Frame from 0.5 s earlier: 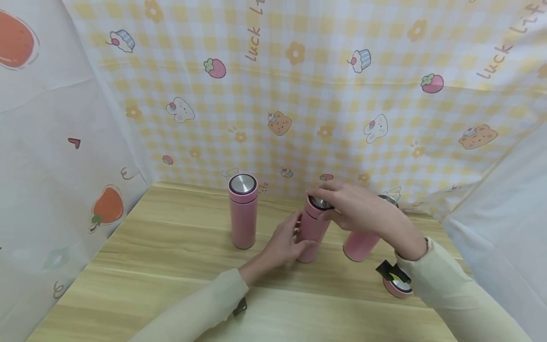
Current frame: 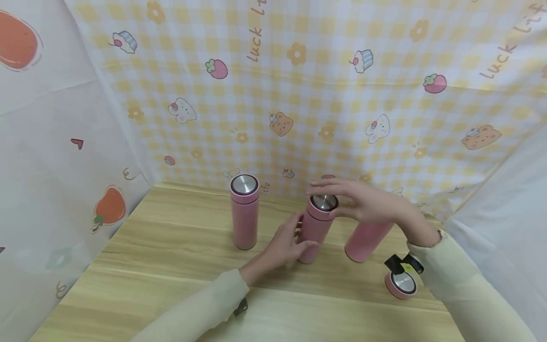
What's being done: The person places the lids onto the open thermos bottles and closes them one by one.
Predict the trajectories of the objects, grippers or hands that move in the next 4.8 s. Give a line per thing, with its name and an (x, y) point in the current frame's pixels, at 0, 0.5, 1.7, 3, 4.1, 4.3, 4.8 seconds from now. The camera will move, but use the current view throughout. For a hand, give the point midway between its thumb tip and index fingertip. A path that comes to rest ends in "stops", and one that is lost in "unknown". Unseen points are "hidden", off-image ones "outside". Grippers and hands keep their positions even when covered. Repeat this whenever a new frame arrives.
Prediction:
left hand: (312, 228) (313, 228) (311, 229) (312, 228) (312, 230) (306, 233) (297, 251)
right hand: (318, 205) (317, 209) (312, 207) (318, 207) (321, 204) (331, 204) (354, 230)

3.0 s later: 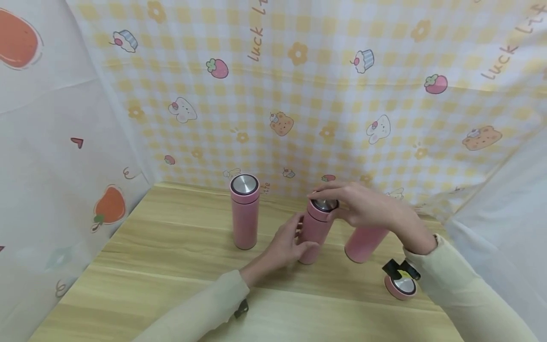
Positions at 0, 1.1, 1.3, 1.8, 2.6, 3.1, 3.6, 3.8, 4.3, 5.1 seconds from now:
pink thermos lid with steel top: (401, 286) (401, 286) (401, 286) (401, 286) (401, 286) (402, 283) (401, 282) (402, 281) (426, 255) (421, 208)
left hand: (312, 229) (312, 230) (306, 234) (297, 252) (345, 268) (368, 240) (373, 229) stops
right hand: (319, 207) (321, 204) (331, 204) (354, 231) (393, 277) (396, 280) (391, 287) (392, 285) (415, 256) (414, 210)

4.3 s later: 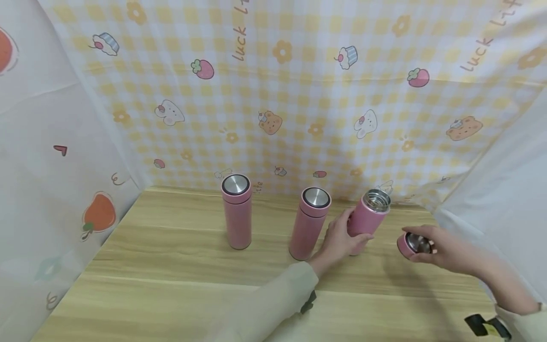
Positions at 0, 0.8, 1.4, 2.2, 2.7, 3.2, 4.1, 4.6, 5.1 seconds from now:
pink thermos lid with steel top: (414, 245) (407, 200) (393, 192) (383, 194) (380, 194) stops
right hand: (404, 247) (401, 202) (387, 193) (375, 195) (373, 194) stops

